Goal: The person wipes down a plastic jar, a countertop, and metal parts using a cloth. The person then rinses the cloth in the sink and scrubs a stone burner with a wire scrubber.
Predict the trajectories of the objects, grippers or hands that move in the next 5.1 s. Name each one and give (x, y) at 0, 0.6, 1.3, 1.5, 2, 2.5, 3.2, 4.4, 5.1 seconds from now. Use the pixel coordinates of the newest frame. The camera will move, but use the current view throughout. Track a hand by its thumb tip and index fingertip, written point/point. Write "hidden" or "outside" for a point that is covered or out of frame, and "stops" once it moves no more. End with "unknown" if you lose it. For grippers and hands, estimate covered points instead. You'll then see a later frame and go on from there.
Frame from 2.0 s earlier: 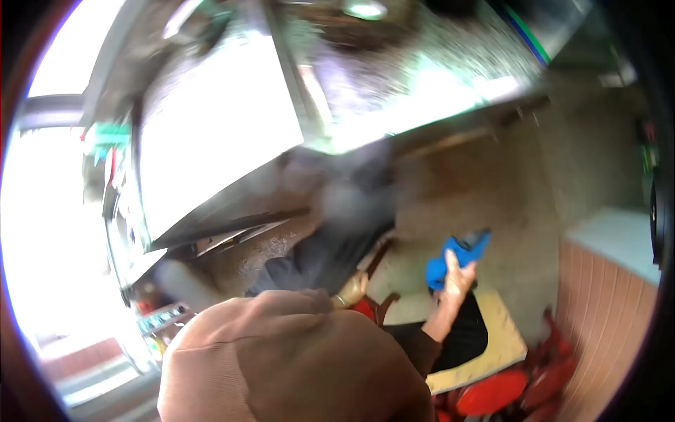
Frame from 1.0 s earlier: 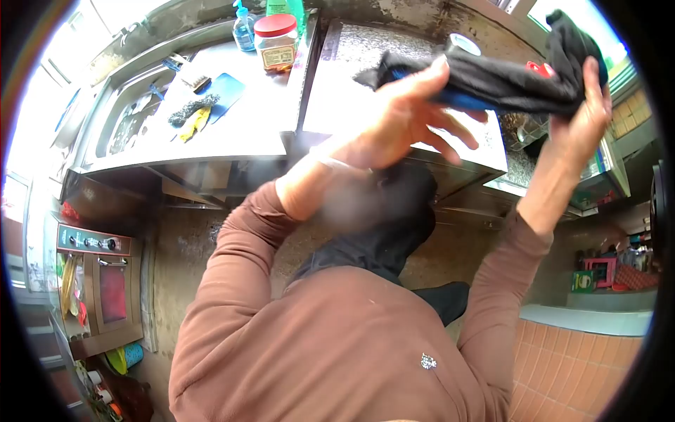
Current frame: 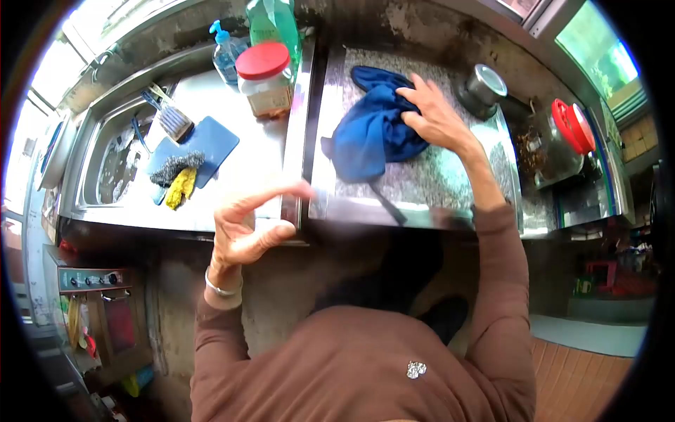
blue and grey cloth: (378, 127) (332, 87) (338, 157) (333, 182) (372, 213) (514, 217) (383, 158) (450, 184) (401, 120)
left hand: (304, 239)/(305, 190) (301, 202)/(320, 172) (261, 183)/(271, 146) (246, 186)/(270, 146) (271, 210)/(289, 161) (297, 193)/(296, 170) (301, 208)/(306, 180) (302, 209)/(296, 176) (283, 209)/(280, 186)
right hand: (397, 112)/(396, 89) (324, 81)/(324, 61) (309, 155)/(312, 137) (304, 197)/(311, 188) (375, 241)/(378, 224) (518, 229)/(521, 214) (359, 192)/(367, 137) (439, 203)/(446, 164) (381, 119)/(383, 86)

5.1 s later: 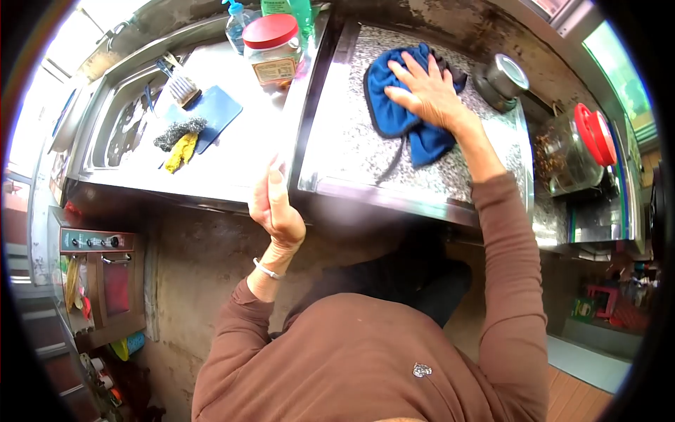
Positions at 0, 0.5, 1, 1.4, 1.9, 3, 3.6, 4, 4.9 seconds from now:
blue and grey cloth: (411, 100) (347, 82) (316, 141) (337, 171) (495, 197) (515, 191) (471, 151) (413, 54) (501, 89)
round metal cup: (506, 77) (506, 77) (506, 77) (506, 77) (506, 77) (462, 94) (432, 129) (436, 110) (431, 109)
dark round stone burner: (495, 91) (495, 91) (495, 91) (495, 91) (495, 91) (451, 106) (423, 142) (418, 134) (418, 134)
left hand: (270, 178)/(271, 154) (273, 173)/(271, 136) (202, 159)/(255, 123) (226, 153)/(268, 110) (524, 135)/(492, 56) (483, 128)/(490, 108) (431, 160)/(473, 114) (432, 156)/(467, 115) (437, 156)/(460, 121)
right hand: (389, 96)/(395, 64) (319, 68)/(328, 51) (277, 128)/(281, 113) (310, 199)/(317, 176) (487, 214)/(495, 195) (507, 200)/(515, 177) (454, 145)/(453, 114) (398, 65)/(385, 48) (498, 81)/(500, 71)

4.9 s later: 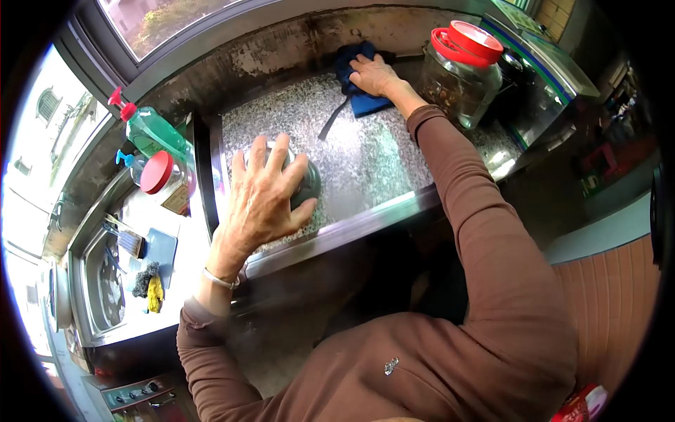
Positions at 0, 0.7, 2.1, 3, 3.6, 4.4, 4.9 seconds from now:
blue and grey cloth: (363, 79) (442, 190) (379, 135) (326, 112) (357, 83) (442, 182) (406, 212)
round metal cup: (278, 167) (289, 179) (271, 178) (276, 171) (279, 170) (280, 167) (272, 184)
left hand: (307, 199)/(301, 161) (306, 204)/(304, 158) (285, 218)/(255, 123) (298, 205)/(268, 136) (289, 193)/(272, 134) (291, 190)/(270, 135) (265, 208)/(258, 151)
right hand: (354, 75)/(353, 65) (441, 208)/(441, 176) (360, 145)/(353, 119) (297, 115)/(293, 95) (347, 75)/(341, 63) (444, 173)/(438, 157) (386, 239)/(377, 224)

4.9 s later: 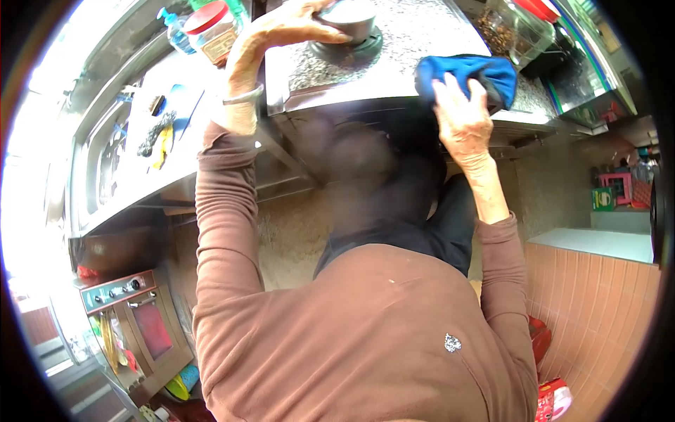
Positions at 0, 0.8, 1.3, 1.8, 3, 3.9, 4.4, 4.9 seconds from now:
blue and grey cloth: (466, 81) (418, 85) (493, 96) (494, 108) (492, 130) (499, 179) (478, 171) (479, 161)
round metal cup: (347, 19) (355, 14) (449, 67) (482, 131) (480, 136) (481, 158) (475, 148) (467, 152)
left hand: (336, 33)/outside (361, 40)/outside (460, 98)/(450, 33) (467, 161)/(483, 85) (465, 185)/(505, 130) (474, 195)/(468, 93) (478, 195)/(460, 95) (469, 183)/(485, 123)
right hand: (441, 104)/(437, 83) (404, 107)/(394, 91) (496, 92)/(525, 65) (496, 82)/(484, 78) (495, 129)/(482, 125) (474, 159)/(490, 136) (501, 152)/(489, 136) (485, 155)/(480, 133)

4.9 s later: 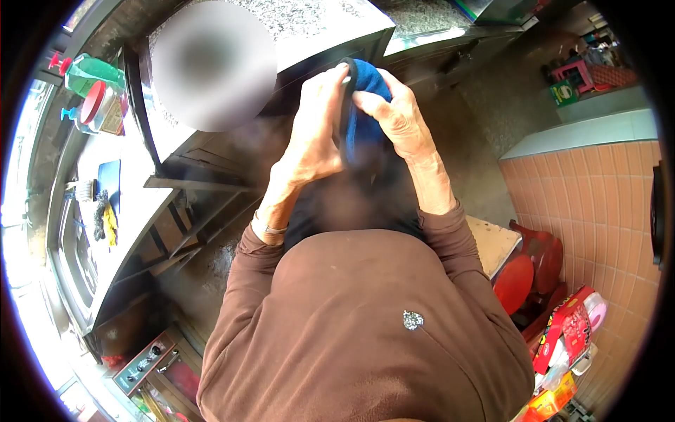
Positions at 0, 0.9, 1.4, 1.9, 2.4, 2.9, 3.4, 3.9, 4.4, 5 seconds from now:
blue and grey cloth: (363, 108) (359, 137) (337, 140) (355, 119) (359, 123) (365, 141) (340, 100) (380, 93) (355, 103) (372, 106)
round metal cup: (343, 105) (332, 120) (316, 125) (329, 124) (324, 108) (325, 108) (300, 91) (333, 88) (331, 81) (331, 94)
left hand: (365, 135)/(343, 66) (347, 165)/(324, 66) (326, 164)/(332, 71) (347, 161)/(333, 69) (335, 152)/(321, 62) (323, 146)/(323, 71) (296, 91)/(301, 62) (359, 129)/(303, 53) (344, 106)/(297, 46) (363, 133)/(312, 49)
right hand: (360, 98)/(354, 77) (353, 139)/(356, 85) (320, 131)/(339, 69) (358, 79)/(349, 79) (366, 78)/(344, 77) (361, 83)/(348, 83) (349, 120)/(343, 63) (373, 37)/(358, 36) (343, 76)/(350, 55) (376, 54)/(356, 71)

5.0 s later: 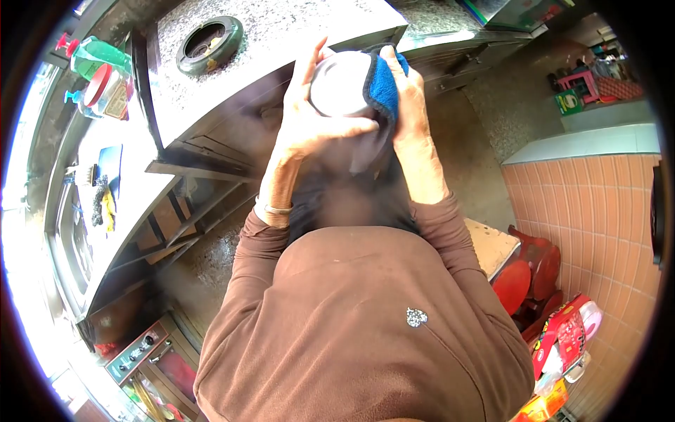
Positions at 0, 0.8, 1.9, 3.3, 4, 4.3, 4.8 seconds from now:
blue and grey cloth: (382, 100) (374, 121) (367, 126) (378, 111) (409, 162) (386, 216) (371, 171)
round metal cup: (343, 85) (357, 103) hidden (364, 137) (351, 119) (351, 112) (354, 128)
left hand: (373, 126)/(326, 40) (343, 95)/(347, 79) (318, 112)/(355, 99) (352, 136)/(359, 106) (319, 100)/(365, 92) (317, 102)/(343, 95) (337, 131)/(349, 94)
right hand: (389, 49)/(367, 65) (398, 76)/(371, 72) (330, 146)/(337, 108) (366, 121)/(369, 108) (413, 149)/(412, 136) (375, 212)/(371, 192) (404, 163)/(364, 126)

